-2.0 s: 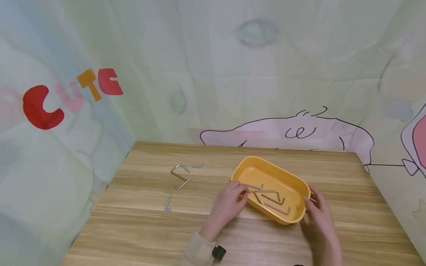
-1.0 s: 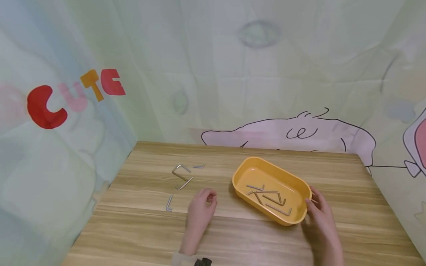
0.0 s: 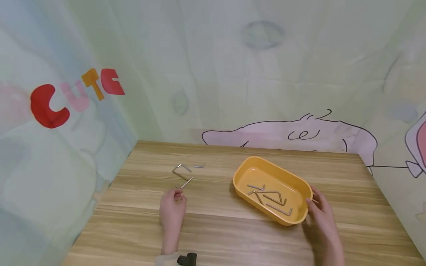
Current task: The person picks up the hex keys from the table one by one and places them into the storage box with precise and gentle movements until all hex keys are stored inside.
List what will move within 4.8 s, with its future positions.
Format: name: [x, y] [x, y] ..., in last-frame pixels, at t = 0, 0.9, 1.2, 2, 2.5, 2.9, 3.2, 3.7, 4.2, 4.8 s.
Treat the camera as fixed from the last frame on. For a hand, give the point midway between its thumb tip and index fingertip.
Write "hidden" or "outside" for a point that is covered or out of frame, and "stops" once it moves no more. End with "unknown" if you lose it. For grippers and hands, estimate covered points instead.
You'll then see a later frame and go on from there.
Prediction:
short silver hex key: [170, 202] [170, 202] [170, 201] [170, 201] [169, 200] [172, 198] [175, 196] [183, 194] [197, 192] [212, 187]
left hand: [176, 194] [164, 200] [163, 200] [162, 200] [162, 200] [165, 198] [168, 196] [175, 194] [189, 194] [204, 190]

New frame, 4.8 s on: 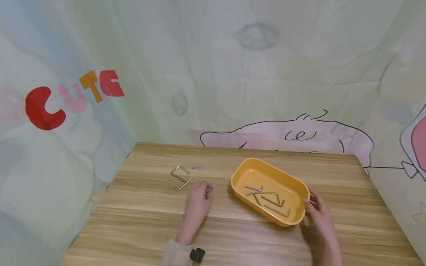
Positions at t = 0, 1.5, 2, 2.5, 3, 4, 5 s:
short silver hex key: [210, 188] [242, 177] [246, 179] [249, 181] [251, 183] hidden [250, 185]
left hand: [203, 191] [232, 178] [236, 179] [237, 180] stops

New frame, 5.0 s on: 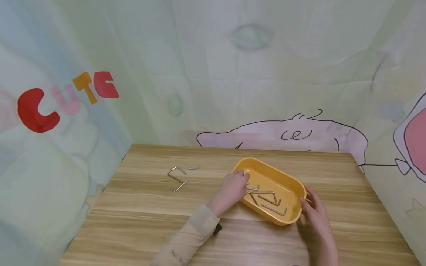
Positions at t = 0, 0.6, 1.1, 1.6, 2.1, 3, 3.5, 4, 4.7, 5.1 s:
left hand: [237, 181] [235, 183] [235, 184] [230, 186] [225, 188] [210, 186] [204, 186] [196, 183] [185, 181] [180, 182]

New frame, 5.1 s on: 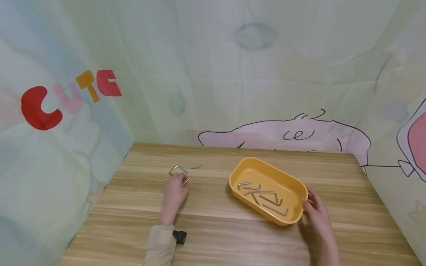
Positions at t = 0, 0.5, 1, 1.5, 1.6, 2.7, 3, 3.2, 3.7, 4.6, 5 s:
long silver hex key: [185, 183] [185, 183] [185, 183] [184, 184] [184, 184] [185, 186] [186, 187] [188, 188] [193, 188] [201, 185] [208, 183]
left hand: [181, 182] [176, 183] [174, 185] [174, 186] [174, 186] [175, 188] [176, 188] [178, 189] [183, 190] [191, 187] [197, 186]

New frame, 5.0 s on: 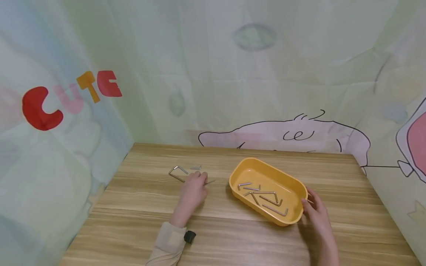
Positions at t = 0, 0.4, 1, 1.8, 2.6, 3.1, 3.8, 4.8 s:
long silver hex key: [208, 183] [219, 181] [238, 178] [249, 174] [252, 177] [253, 180] stops
left hand: [197, 186] [207, 183] [226, 179] [235, 176] [241, 176] stops

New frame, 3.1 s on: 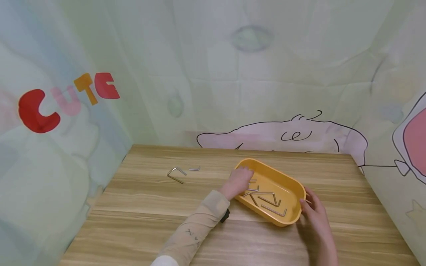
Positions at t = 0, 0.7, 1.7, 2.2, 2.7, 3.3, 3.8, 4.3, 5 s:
left hand: [241, 180] [241, 179] [242, 179] [241, 181] [238, 184] [233, 186] [220, 185] [196, 183] [172, 179]

